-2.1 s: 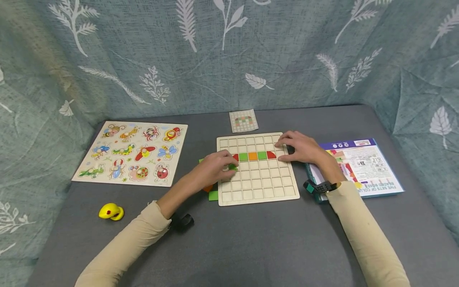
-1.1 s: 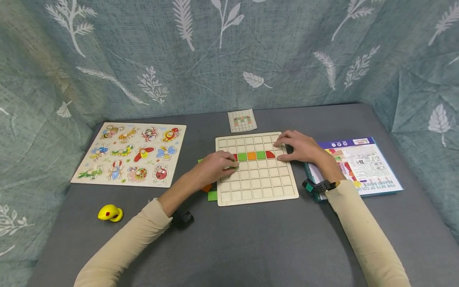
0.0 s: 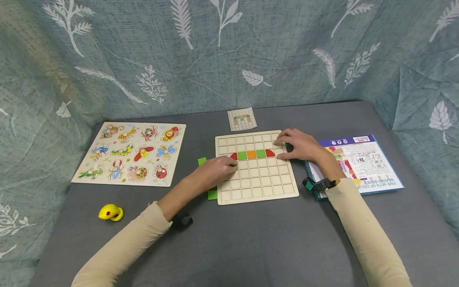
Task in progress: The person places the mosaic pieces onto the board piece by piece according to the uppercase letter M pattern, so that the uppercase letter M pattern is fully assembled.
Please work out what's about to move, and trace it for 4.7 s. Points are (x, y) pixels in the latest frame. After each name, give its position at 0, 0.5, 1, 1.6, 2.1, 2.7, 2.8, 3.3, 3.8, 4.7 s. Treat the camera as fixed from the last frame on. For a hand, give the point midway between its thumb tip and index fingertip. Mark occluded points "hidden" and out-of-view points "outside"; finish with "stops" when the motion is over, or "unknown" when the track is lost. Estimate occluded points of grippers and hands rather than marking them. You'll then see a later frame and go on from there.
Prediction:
orange square mosaic tile: hidden hidden (197, 175) (197, 175) (197, 175) (197, 176) (197, 176) (230, 174) (236, 174) (235, 174)
left hand: (227, 170) (201, 167) (185, 171) (191, 178) (190, 178) (190, 177) (191, 177) (223, 175) (228, 176) (196, 183)

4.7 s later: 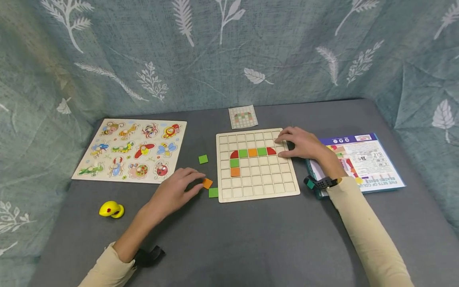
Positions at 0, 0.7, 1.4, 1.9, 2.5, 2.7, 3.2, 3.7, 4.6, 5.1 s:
green square mosaic tile: (213, 192) (213, 192) (213, 192) (214, 193) (234, 173) (247, 167) (255, 160) stops
left hand: (197, 181) (199, 182) (206, 197) (205, 197) (228, 176) (241, 170) (249, 163) (247, 163) (230, 158) (197, 160)

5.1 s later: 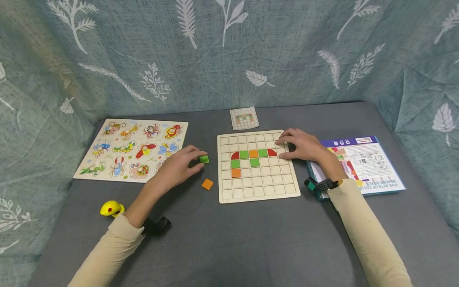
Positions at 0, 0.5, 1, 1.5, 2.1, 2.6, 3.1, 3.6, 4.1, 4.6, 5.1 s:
green square mosaic tile: (204, 159) (204, 159) (204, 160) (205, 160) (244, 155) (272, 160) stops
left hand: (198, 161) (196, 161) (198, 160) (198, 158) (239, 157) (262, 162) (265, 164) (266, 170) (207, 182) (203, 184) (202, 184)

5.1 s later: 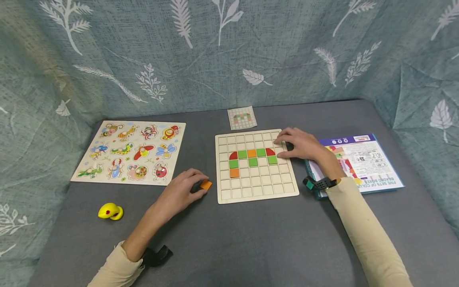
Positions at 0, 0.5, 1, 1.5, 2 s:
orange square mosaic tile: (206, 185) (206, 184) (207, 184) (259, 171) (276, 168)
left hand: (200, 185) (202, 184) (203, 184) (251, 173) (267, 170)

